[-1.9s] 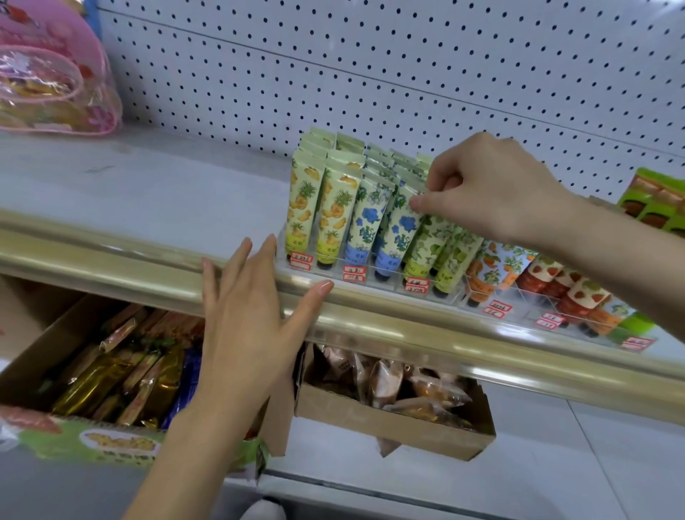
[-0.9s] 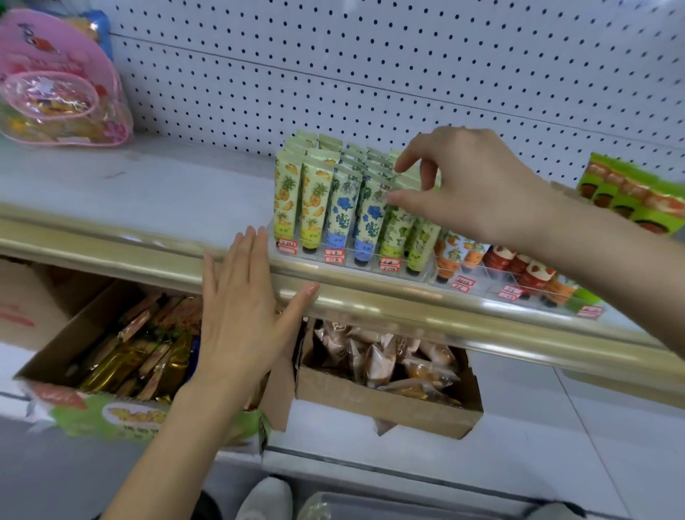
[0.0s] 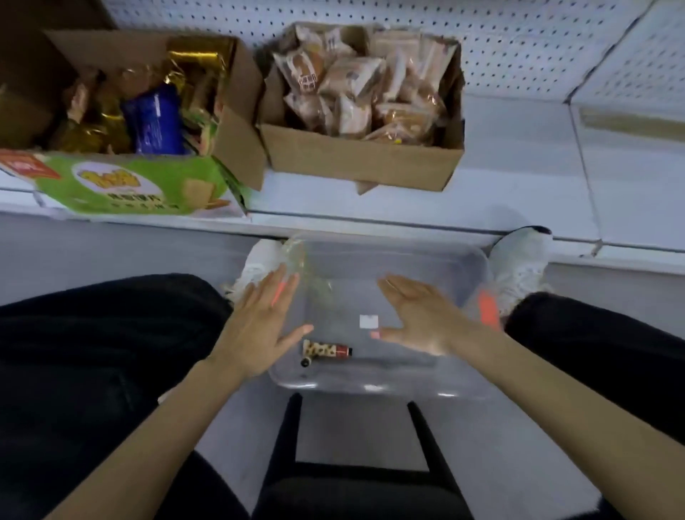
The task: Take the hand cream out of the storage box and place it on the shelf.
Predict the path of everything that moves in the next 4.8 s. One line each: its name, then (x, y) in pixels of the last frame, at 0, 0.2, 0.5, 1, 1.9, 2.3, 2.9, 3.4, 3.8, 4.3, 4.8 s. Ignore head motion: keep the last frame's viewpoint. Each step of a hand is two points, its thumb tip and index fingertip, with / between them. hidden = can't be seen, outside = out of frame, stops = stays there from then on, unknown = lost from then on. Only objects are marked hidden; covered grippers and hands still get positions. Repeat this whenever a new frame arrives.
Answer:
strawberry hand cream tube: (326, 350) (326, 350) (326, 350) (324, 353) (316, 349) (315, 337) (333, 286) (359, 206) (403, 125) (420, 18) outside
orange-print light blue hand cream tube: (306, 359) (306, 359) (306, 359) (306, 359) (306, 359) (301, 351) (311, 300) (325, 219) (350, 124) outside outside
left hand: (314, 323)/(295, 270) (302, 340)/(282, 290) (304, 334)/(278, 295) (295, 334)/(276, 300) (294, 335)/(276, 303) (294, 335)/(276, 300) (298, 309)/(286, 288) (330, 245)/(334, 257) (349, 168)/(364, 177) (325, 66)/(350, 76) outside
right hand: (370, 328)/(378, 272) (360, 352)/(371, 308) (333, 354)/(338, 341) (320, 334)/(330, 358) (299, 349)/(303, 355) (295, 346)/(298, 347) (311, 300)/(316, 293) (325, 219)/(332, 214) (401, 111)/(368, 125) (409, 6)/outside outside

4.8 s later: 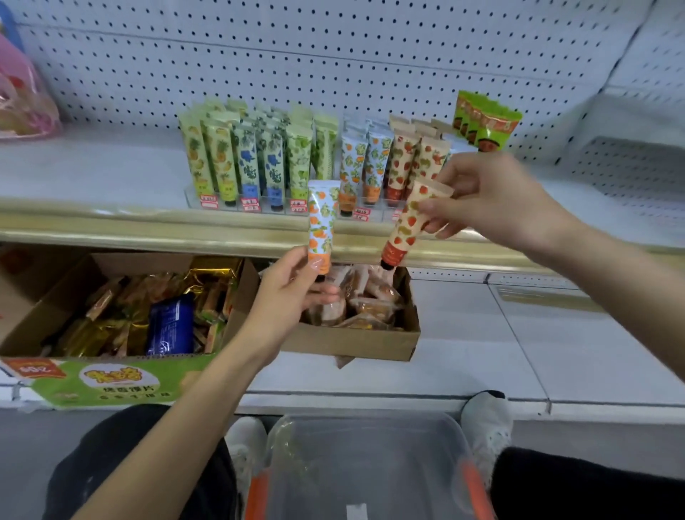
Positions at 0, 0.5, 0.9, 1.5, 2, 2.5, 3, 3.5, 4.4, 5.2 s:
strawberry hand cream tube: (413, 222) (415, 165) (408, 158) (404, 175) (402, 175) (403, 174) (400, 182) stops
orange-print light blue hand cream tube: (321, 228) (336, 170) (353, 177) (365, 179) (368, 182) (363, 182) (373, 179) (382, 158) (378, 174) (377, 179)
left hand: (319, 259)/(332, 252) (346, 211)/(351, 197) (355, 217)/(360, 206) (366, 216)/(369, 201) (367, 217)/(365, 200) (362, 216)/(360, 203) (364, 214)/(365, 194) (349, 218)/(344, 202) (347, 219)/(341, 203) (193, 200)/(136, 173)
right hand: (417, 205)/(431, 203) (417, 118)/(427, 126) (412, 111)/(425, 121) (404, 133)/(415, 144) (407, 134)/(415, 145) (410, 126)/(416, 140) (372, 146)/(391, 153) (382, 122)/(400, 132) (381, 141)/(389, 142) (309, 112)/(331, 123)

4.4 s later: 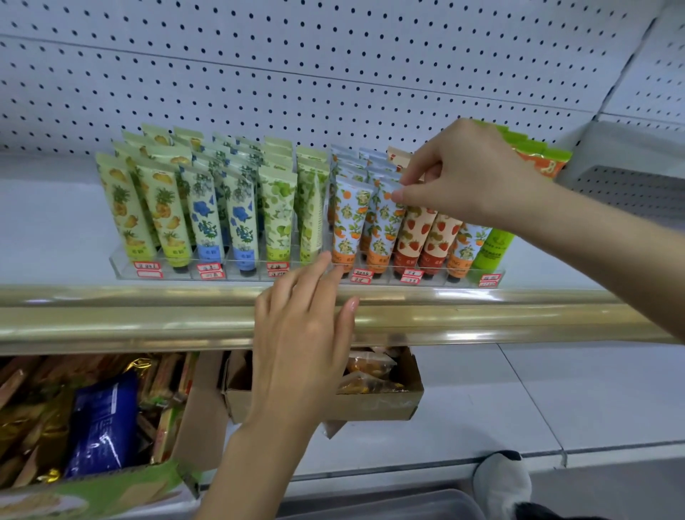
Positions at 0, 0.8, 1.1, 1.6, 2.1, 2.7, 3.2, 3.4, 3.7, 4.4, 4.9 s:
left hand: (349, 293)/(336, 266) (117, 283)/(23, 241) (140, 298)/(81, 245) (157, 288)/(115, 249) (157, 290)/(118, 252) (157, 290)/(117, 250) (154, 289)/(119, 248) (154, 289)/(122, 250) (119, 257)/(84, 220) (118, 270)/(118, 262) (116, 268)/(117, 261)
right hand: (390, 186)/(400, 187) (293, 152)/(322, 164) (300, 157)/(331, 174) (294, 162)/(320, 180) (321, 165)/(324, 180) (317, 163)/(321, 178) (221, 144)/(239, 161) (227, 123)/(244, 139) (183, 103)/(199, 115) (146, 144)/(162, 149) (155, 144)/(173, 151)

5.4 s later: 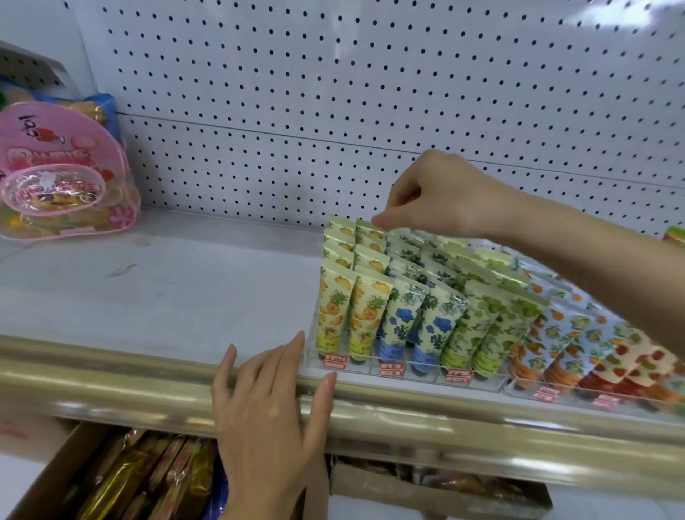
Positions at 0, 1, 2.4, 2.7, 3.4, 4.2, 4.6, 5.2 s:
left hand: (321, 363)/(299, 342) (334, 352)/(306, 334) (331, 347)/(314, 338) (331, 346)/(310, 335) (336, 352)/(305, 319) (349, 363)/(309, 315) (343, 360)/(296, 318) (338, 359)/(294, 319)
right hand: (372, 218)/(395, 231) (472, 209)/(479, 219) (414, 211)/(416, 246) (414, 213)/(412, 244) (424, 221)/(417, 247) (458, 234)/(447, 239) (471, 236)/(483, 241) (477, 239)/(475, 244)

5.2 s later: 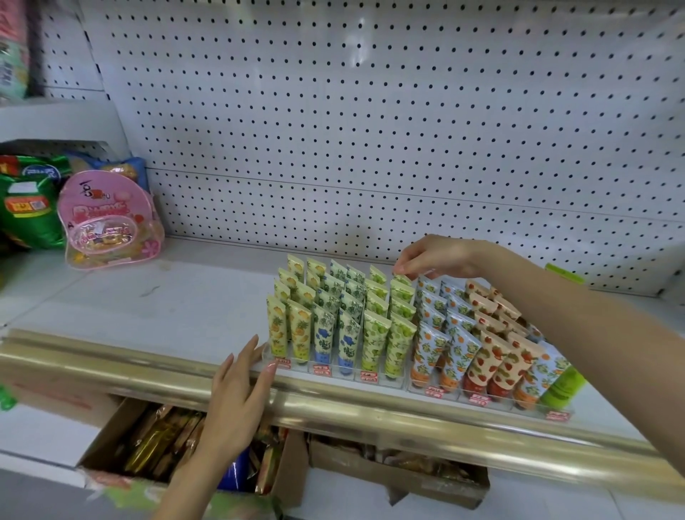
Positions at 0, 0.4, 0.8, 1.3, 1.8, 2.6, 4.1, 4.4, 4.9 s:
right hand: (395, 272)/(396, 276) (391, 265)/(391, 269) (368, 265)/(376, 274) (367, 268)/(378, 274) (370, 262)/(386, 275) (368, 270)/(383, 273) (335, 310)/(345, 309) (335, 310)/(346, 310) (293, 300)/(302, 303)

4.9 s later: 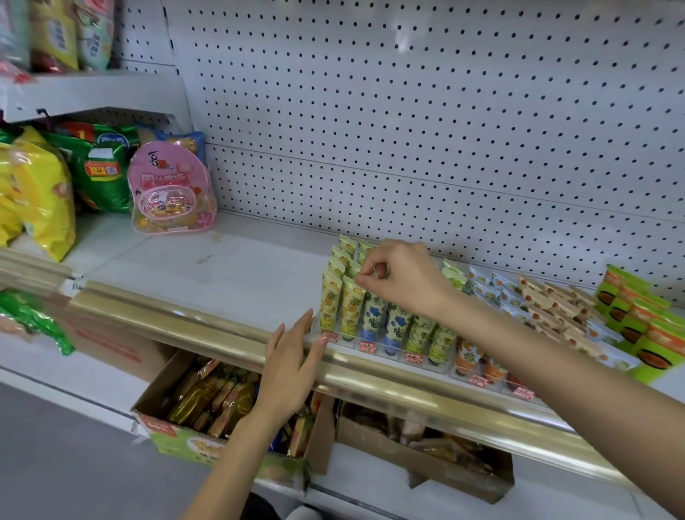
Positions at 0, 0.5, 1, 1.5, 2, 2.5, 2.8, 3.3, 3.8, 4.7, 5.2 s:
left hand: (323, 333)/(310, 307) (322, 333)/(308, 306) (322, 333)/(308, 306) (328, 336)/(314, 305) (332, 328)/(306, 281) (440, 335)/(418, 279) (476, 399)/(462, 352) (475, 436)/(458, 391) (472, 433)/(454, 388) (469, 433)/(453, 388) (476, 428)/(459, 383)
right hand: (352, 277)/(359, 280) (355, 276)/(364, 286) (351, 274)/(364, 286) (354, 274)/(365, 287) (375, 264)/(378, 267) (512, 279)/(506, 268) (561, 290)/(553, 282) (597, 293)/(592, 289) (533, 281)/(532, 287) (506, 289)/(515, 295) (509, 287)/(520, 294)

